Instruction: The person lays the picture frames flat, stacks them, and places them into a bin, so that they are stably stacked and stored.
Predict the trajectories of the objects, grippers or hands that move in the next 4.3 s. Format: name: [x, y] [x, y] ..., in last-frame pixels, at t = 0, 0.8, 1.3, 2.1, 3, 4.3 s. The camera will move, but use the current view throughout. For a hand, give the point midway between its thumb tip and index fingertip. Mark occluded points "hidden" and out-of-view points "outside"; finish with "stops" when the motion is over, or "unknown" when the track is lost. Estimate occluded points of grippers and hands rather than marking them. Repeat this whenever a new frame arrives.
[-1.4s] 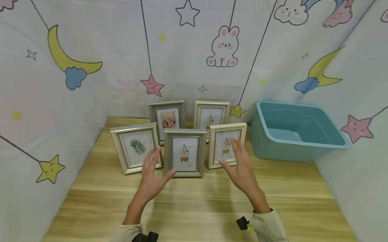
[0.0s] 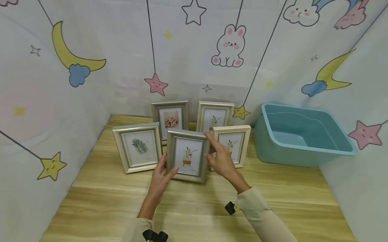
gray-silver picture frame with deer print: [188, 157] [199, 141] [195, 146] [193, 156] [200, 163] [206, 173]
left hand: [169, 158] [166, 152] [163, 152] [160, 154] [171, 154] [179, 157]
right hand: [202, 143] [222, 139] [219, 145] [219, 148] [220, 159] [221, 171]

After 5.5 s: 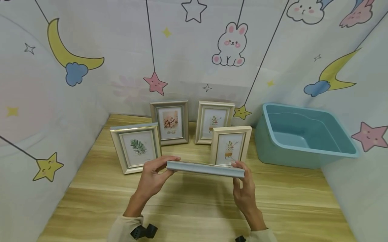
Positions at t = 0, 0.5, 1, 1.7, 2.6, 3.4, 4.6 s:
gray-silver picture frame with deer print: [206, 169] [204, 166] [196, 166] [203, 170] [196, 185] [189, 192] [188, 192]
left hand: [176, 163] [174, 155] [167, 148] [172, 151] [166, 175] [160, 184] [159, 187]
right hand: [232, 169] [231, 166] [223, 168] [229, 169] [222, 179] [210, 189] [209, 194]

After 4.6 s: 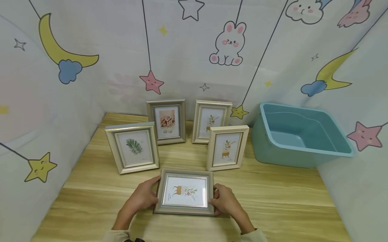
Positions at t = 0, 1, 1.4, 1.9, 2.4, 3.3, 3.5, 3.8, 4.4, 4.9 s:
cream picture frame with deer print: [227, 148] [227, 148] [227, 149] [225, 148] [224, 141] [217, 135] [215, 136] [214, 136] [206, 139] [207, 143]
left hand: [156, 187] [206, 145] [207, 147] [205, 144] [199, 148] [189, 142] [187, 141] [187, 141] [178, 141] [178, 141]
right hand: [206, 194] [239, 133] [237, 131] [236, 131] [241, 127] [239, 133] [238, 136] [236, 138] [230, 143] [230, 144]

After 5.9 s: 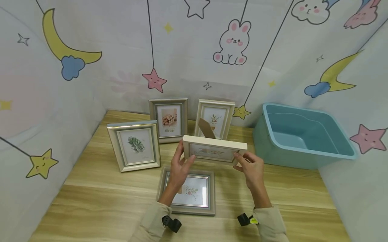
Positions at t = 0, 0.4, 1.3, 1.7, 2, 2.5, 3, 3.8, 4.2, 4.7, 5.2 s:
cream picture frame with deer print: [214, 151] [214, 157] [217, 166] [220, 164] [220, 162] [213, 157] [209, 158] [209, 160] [204, 167] [196, 177] [187, 185]
left hand: [185, 146] [188, 144] [189, 152] [187, 157] [186, 156] [181, 151] [177, 145] [176, 147] [174, 159] [166, 167] [161, 176]
right hand: [232, 156] [229, 161] [233, 164] [237, 164] [237, 161] [239, 158] [235, 162] [233, 163] [228, 168] [219, 174] [208, 179]

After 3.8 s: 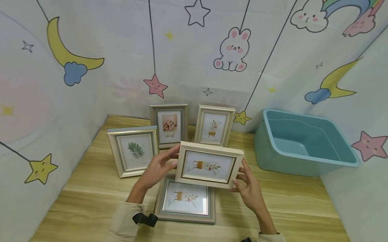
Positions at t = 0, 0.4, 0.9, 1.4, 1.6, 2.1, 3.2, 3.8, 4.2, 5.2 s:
cream picture frame with deer print: [209, 166] [204, 173] [196, 183] [187, 191] [186, 192] stops
left hand: [176, 152] [173, 164] [166, 173] [160, 182] [160, 184] [161, 188] [159, 189] [147, 180] [113, 166] [122, 159]
right hand: [234, 169] [228, 174] [219, 181] [208, 185] [207, 185] [207, 188] [207, 189] [211, 179] [195, 153] [149, 132]

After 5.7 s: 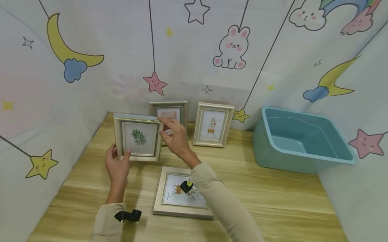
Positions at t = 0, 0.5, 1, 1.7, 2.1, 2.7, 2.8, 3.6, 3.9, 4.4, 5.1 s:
gold and blue picture frame with leaf print: [138, 138] [147, 123] [153, 124] [159, 137] [169, 140] [182, 145] [185, 147] [200, 165] [202, 165] [205, 162] [200, 157]
left hand: [120, 146] [131, 137] [128, 133] [133, 138] [141, 137] [154, 139] [159, 140] [172, 151] [174, 156] [173, 158] [169, 150]
right hand: [156, 124] [172, 118] [180, 127] [190, 139] [193, 137] [201, 146] [204, 148] [217, 162] [220, 161] [223, 161] [228, 159]

